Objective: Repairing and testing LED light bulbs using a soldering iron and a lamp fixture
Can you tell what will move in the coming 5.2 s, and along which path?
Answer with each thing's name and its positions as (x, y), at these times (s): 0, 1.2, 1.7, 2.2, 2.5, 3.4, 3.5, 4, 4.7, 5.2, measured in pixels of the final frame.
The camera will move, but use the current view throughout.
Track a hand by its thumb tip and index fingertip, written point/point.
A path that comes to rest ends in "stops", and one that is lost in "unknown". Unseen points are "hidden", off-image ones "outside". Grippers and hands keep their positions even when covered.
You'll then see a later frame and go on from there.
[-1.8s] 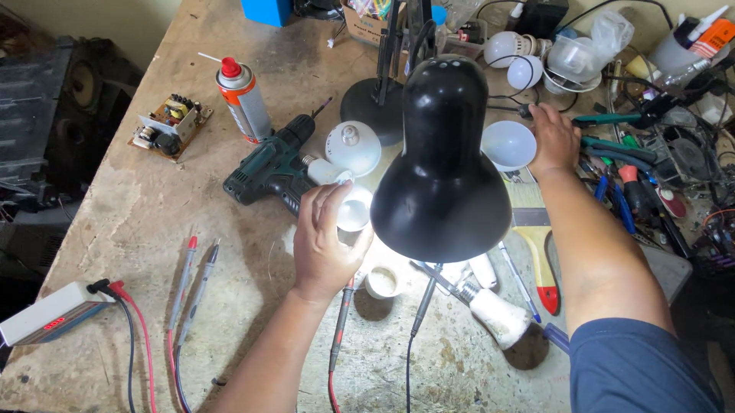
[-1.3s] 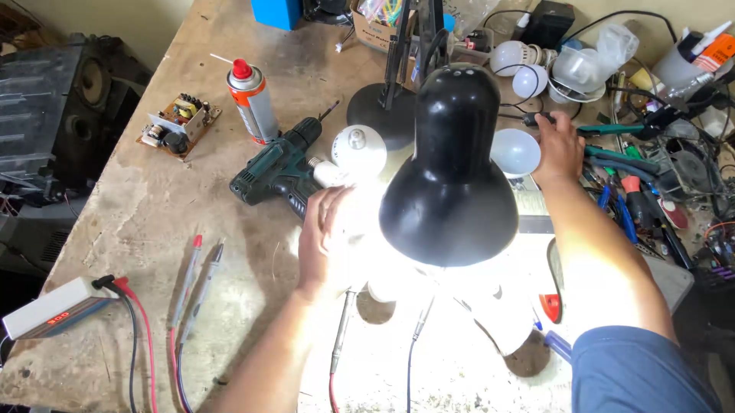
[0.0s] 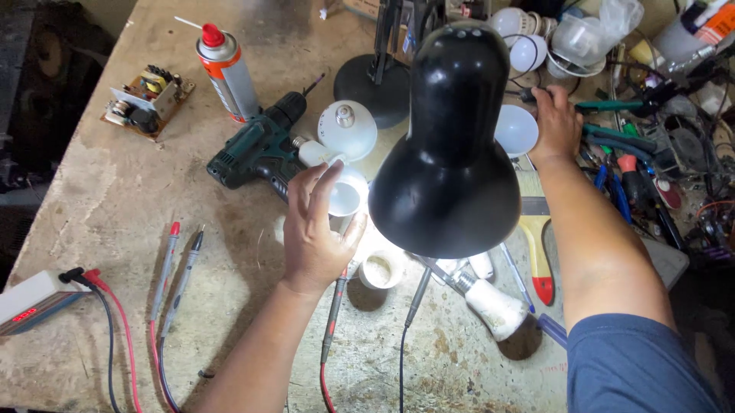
small smooth white LED bulb: (527, 53) (527, 53) (527, 53) (527, 53) (527, 53) (527, 50) (526, 51) (541, 43) (597, 67) (630, 64)
right hand: (527, 116)/(533, 91) (529, 120)/(540, 86) (532, 123)/(536, 93) (535, 122)/(535, 94) (535, 122)/(536, 93) (519, 74)/(534, 34) (516, 70)/(533, 37) (562, 29)/(552, 38) (629, 44)/(599, 63) (668, 61)/(633, 49)

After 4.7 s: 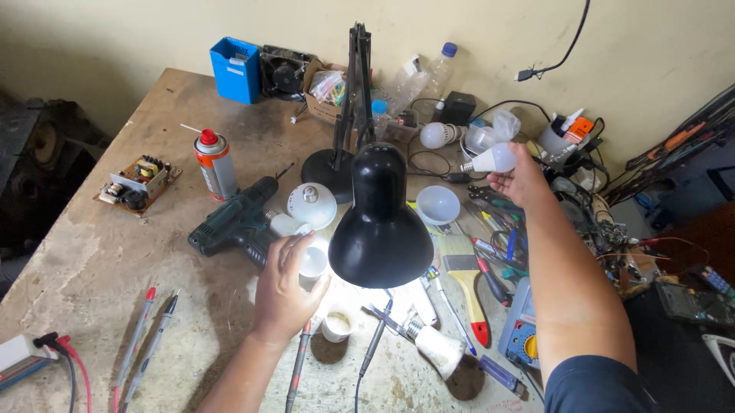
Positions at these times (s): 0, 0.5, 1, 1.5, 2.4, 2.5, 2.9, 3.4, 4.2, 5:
open white bulb housing: (312, 259) (311, 261) (310, 261) (287, 254) (278, 255) (279, 256) (284, 256) (294, 252) (297, 256) (306, 262)
small smooth white LED bulb: (491, 161) (506, 159) (503, 165) (485, 203) (337, 284) stops
large vented white LED bulb: (438, 135) (438, 135) (438, 135) (438, 135) (438, 135) (438, 135) (438, 135) (438, 135) (461, 112) (429, 141)
left hand: (324, 271)/(312, 235) (323, 275)/(312, 237) (327, 276)/(313, 237) (307, 261)/(281, 233) (306, 259)/(263, 235) (305, 261)/(267, 236) (302, 267)/(269, 239) (313, 263)/(275, 238) (313, 266)/(283, 238) (323, 272)/(299, 239)
right hand: (512, 146)/(498, 157) (533, 157)/(513, 149) (531, 159)/(512, 157) (501, 205)/(491, 184) (359, 292)/(369, 273) (393, 273)/(395, 264) (483, 163)/(491, 157) (484, 148)/(499, 135) (455, 129)/(466, 100) (439, 150)/(430, 129)

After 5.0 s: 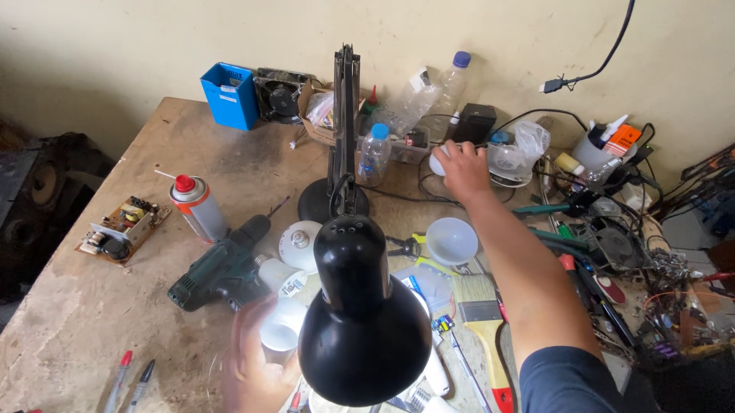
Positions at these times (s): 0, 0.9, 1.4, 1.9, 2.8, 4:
large vented white LED bulb: (440, 162) (665, 96) (678, 185) (662, 221) (610, 223) (668, 317)
white bulb socket adapter: hidden (611, 115) (622, 188) (623, 211) (544, 191) (501, 233)
left hand: (305, 336)/(275, 302) (296, 348)/(295, 297) (311, 336)/(293, 309) (598, 273)/(570, 266) (543, 174)/(529, 184) (651, 251)/(605, 255)
right hand: (452, 172)/(440, 149) (636, 118)/(705, 76) (658, 182)/(702, 168) (680, 198)/(670, 208) (607, 215)/(622, 210) (663, 313)/(677, 286)

